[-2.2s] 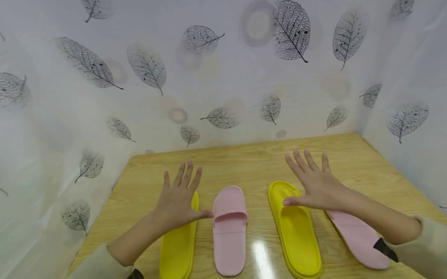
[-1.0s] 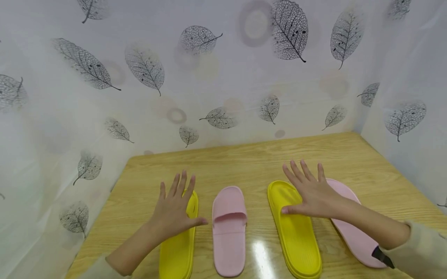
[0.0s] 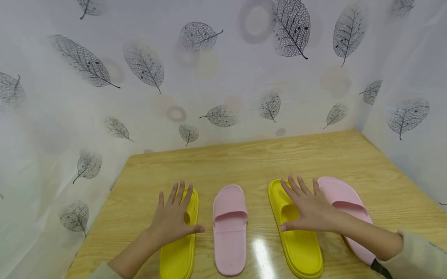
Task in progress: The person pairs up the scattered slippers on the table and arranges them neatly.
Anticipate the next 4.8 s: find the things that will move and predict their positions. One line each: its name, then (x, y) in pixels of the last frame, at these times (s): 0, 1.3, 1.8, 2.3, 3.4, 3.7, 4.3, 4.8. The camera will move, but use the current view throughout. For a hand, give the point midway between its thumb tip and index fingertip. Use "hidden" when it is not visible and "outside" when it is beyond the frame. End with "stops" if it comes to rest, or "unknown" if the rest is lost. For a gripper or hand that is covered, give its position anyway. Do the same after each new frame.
yellow slipper: (179, 235) (179, 235) (179, 235) (180, 233) (182, 230) (183, 229) (184, 227) (186, 225)
yellow slipper: (296, 228) (296, 228) (296, 228) (295, 227) (294, 223) (292, 222) (291, 219) (289, 216)
right hand: (280, 202) (281, 211) (281, 211) (281, 209) (279, 204) (278, 202) (276, 199) (275, 197)

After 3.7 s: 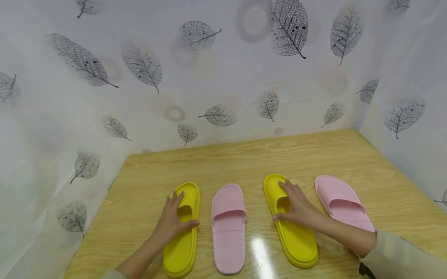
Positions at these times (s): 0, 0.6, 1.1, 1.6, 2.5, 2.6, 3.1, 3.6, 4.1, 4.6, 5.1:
yellow slipper: (182, 229) (183, 226) (184, 224) (185, 222) (187, 217) (187, 216) (188, 215) (188, 213) (189, 211) (190, 208) (190, 205)
yellow slipper: (291, 220) (289, 217) (288, 214) (286, 212) (283, 208) (283, 207) (282, 205) (280, 203) (279, 200) (278, 199) (277, 197)
right hand: (277, 201) (275, 198) (274, 196) (272, 193) (270, 189) (270, 189) (269, 187) (268, 185) (265, 183) (263, 180) (262, 178)

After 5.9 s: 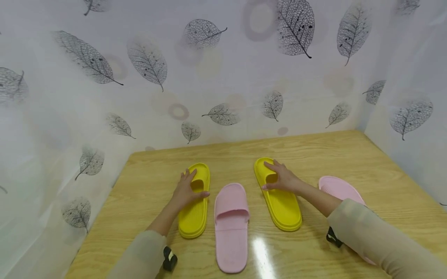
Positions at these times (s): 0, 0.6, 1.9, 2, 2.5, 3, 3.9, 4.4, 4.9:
yellow slipper: (195, 200) (196, 197) (198, 190) (198, 189) (199, 188) stops
yellow slipper: (278, 194) (276, 191) (272, 185) (272, 184) (270, 183) stops
left hand: (202, 181) (203, 179) (204, 172) (204, 172) unknown
right hand: (264, 175) (262, 173) (258, 167) (258, 167) unknown

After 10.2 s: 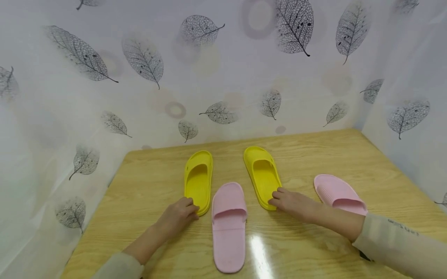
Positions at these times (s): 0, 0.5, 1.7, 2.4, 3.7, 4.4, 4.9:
yellow slipper: (198, 183) (200, 182) (203, 178) (205, 176) (208, 170) (209, 168) (212, 166)
yellow slipper: (263, 177) (261, 176) (255, 173) (252, 171) (248, 167) (247, 166) (246, 164)
left hand: (199, 215) (199, 213) (201, 209) (203, 205) (206, 199) (209, 194) (211, 191)
right hand: (274, 208) (272, 205) (268, 201) (266, 197) (261, 193) (258, 191) (257, 189)

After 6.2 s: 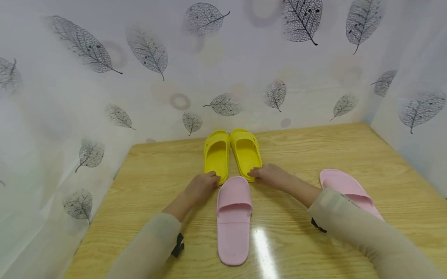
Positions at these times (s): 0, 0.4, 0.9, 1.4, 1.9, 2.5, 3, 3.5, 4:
left hand: (219, 183) (220, 183) (222, 182) (222, 182) (226, 175) (233, 171) (237, 181) (247, 185) (256, 197)
right hand: (252, 180) (251, 180) (248, 180) (246, 180) (243, 175) (243, 169) (252, 172) (266, 174) (283, 175)

